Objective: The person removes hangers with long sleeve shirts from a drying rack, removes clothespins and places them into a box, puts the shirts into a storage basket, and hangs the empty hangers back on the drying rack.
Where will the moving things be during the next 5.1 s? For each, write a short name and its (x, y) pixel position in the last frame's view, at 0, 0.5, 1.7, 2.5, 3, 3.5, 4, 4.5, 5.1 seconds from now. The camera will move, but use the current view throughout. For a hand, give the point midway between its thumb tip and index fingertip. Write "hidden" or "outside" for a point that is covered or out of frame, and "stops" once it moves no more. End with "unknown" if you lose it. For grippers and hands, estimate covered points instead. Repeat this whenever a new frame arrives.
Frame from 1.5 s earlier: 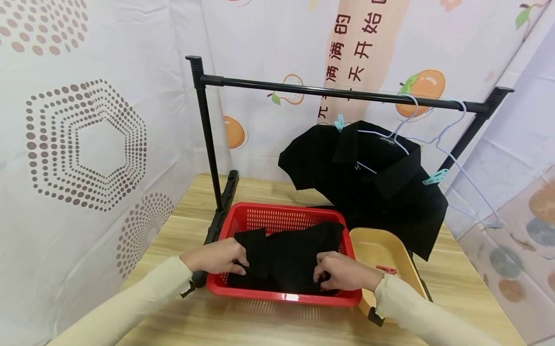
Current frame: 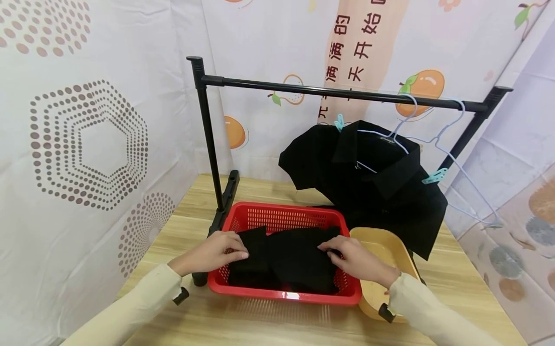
black collared shirt: (369, 180) (369, 180) (369, 180) (369, 180) (369, 180) (366, 178) (370, 179) (369, 179) (343, 187)
light blue wire hanger: (390, 136) (390, 136) (390, 136) (390, 136) (390, 136) (388, 137) (384, 131) (386, 129) (348, 144)
teal clothespin: (434, 177) (434, 177) (434, 177) (434, 177) (434, 177) (430, 180) (436, 172) (447, 173) (409, 180)
teal clothespin: (340, 122) (340, 122) (340, 122) (340, 122) (340, 122) (339, 120) (334, 119) (326, 118) (295, 140)
left hand: (244, 261) (223, 245) (216, 254) stops
right hand: (323, 254) (340, 240) (385, 217) (445, 194) (440, 197) (436, 203) (446, 194) (457, 194) (422, 196)

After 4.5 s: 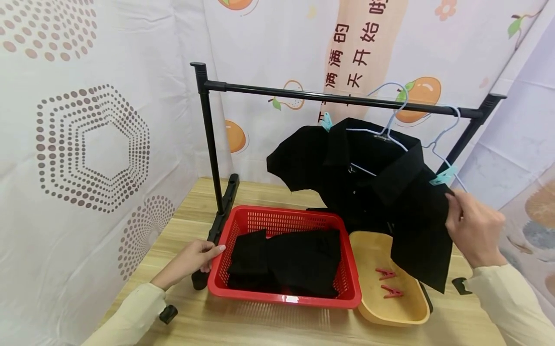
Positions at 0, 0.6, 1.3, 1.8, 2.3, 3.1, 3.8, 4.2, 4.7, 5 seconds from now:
black collared shirt: (369, 183) (343, 189) (311, 180) (302, 190) (297, 203) (292, 232) (289, 240) stops
light blue wire hanger: (384, 134) (348, 148) (316, 130) (310, 142) (309, 162) (291, 198) (288, 219) (291, 224) stops
teal clothespin: (444, 177) (408, 183) (375, 165) (370, 176) (370, 194) (354, 224) (344, 243) (344, 250) stops
teal clothespin: (326, 122) (295, 144) (261, 125) (249, 138) (247, 160) (233, 202) (233, 224) (237, 229) stops
left hand: (216, 258) (216, 257) (216, 257) (215, 258) (215, 258) (214, 259) (212, 258) (207, 260) (192, 237) (199, 231)
right hand: (454, 198) (420, 200) (384, 181) (379, 196) (378, 213) (363, 242) (354, 263) (352, 269) stops

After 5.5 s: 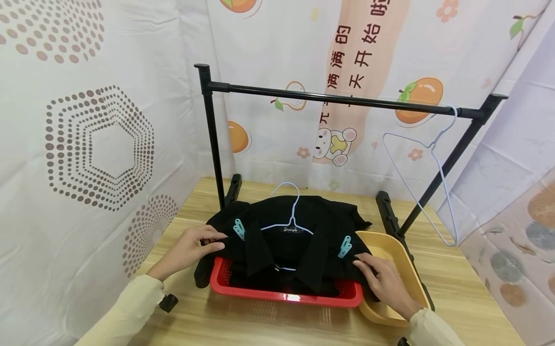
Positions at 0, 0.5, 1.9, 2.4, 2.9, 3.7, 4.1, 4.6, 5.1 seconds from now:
teal clothespin: (345, 247) (345, 247) (343, 245) (343, 241) (348, 232) (352, 234) (359, 233) (368, 234) (378, 235)
right hand: (354, 266) (354, 262) (345, 244) (346, 240) (352, 232) (356, 233) (363, 234) (373, 233) (381, 235)

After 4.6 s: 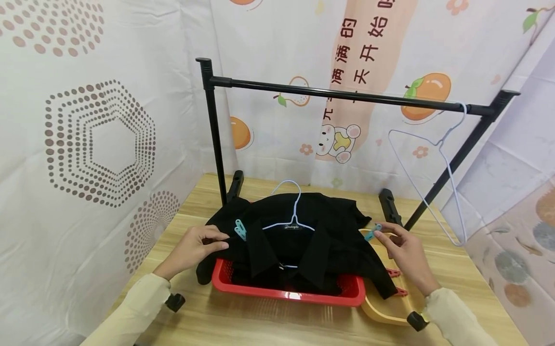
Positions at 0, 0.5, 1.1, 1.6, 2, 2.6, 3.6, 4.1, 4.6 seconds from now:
teal clothespin: (372, 233) (382, 234) (396, 237) (401, 241) (397, 252) (391, 257) (387, 257) stops
right hand: (377, 232) (385, 234) (399, 237) (402, 239) (395, 255) (393, 260) (386, 249) (380, 243) (374, 243)

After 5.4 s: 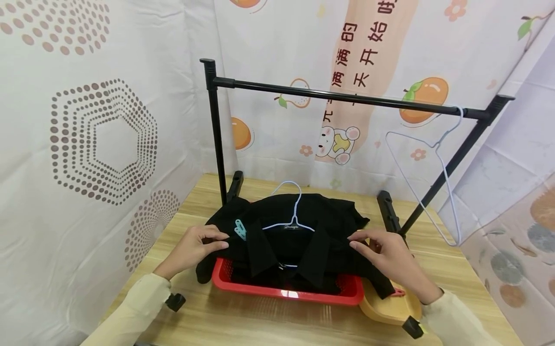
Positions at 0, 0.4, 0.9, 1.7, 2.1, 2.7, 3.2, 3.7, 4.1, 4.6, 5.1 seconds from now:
right hand: (351, 245) (335, 248) (319, 248) (288, 243) (276, 243) (261, 237) (254, 231) (245, 230) (233, 229) (230, 237) (233, 235)

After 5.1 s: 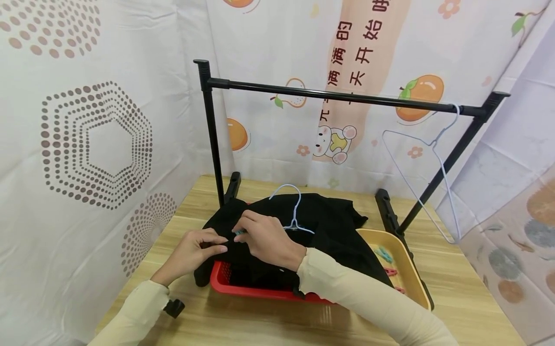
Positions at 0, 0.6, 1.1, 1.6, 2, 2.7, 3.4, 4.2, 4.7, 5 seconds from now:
teal clothespin: (238, 234) (243, 231) (260, 235) (276, 237) (290, 236) (310, 237) (333, 236) (359, 241) (374, 244) (379, 244)
right hand: (231, 237) (234, 230) (256, 235) (274, 236) (288, 236) (310, 237) (337, 234) (364, 238) (378, 242) (384, 245)

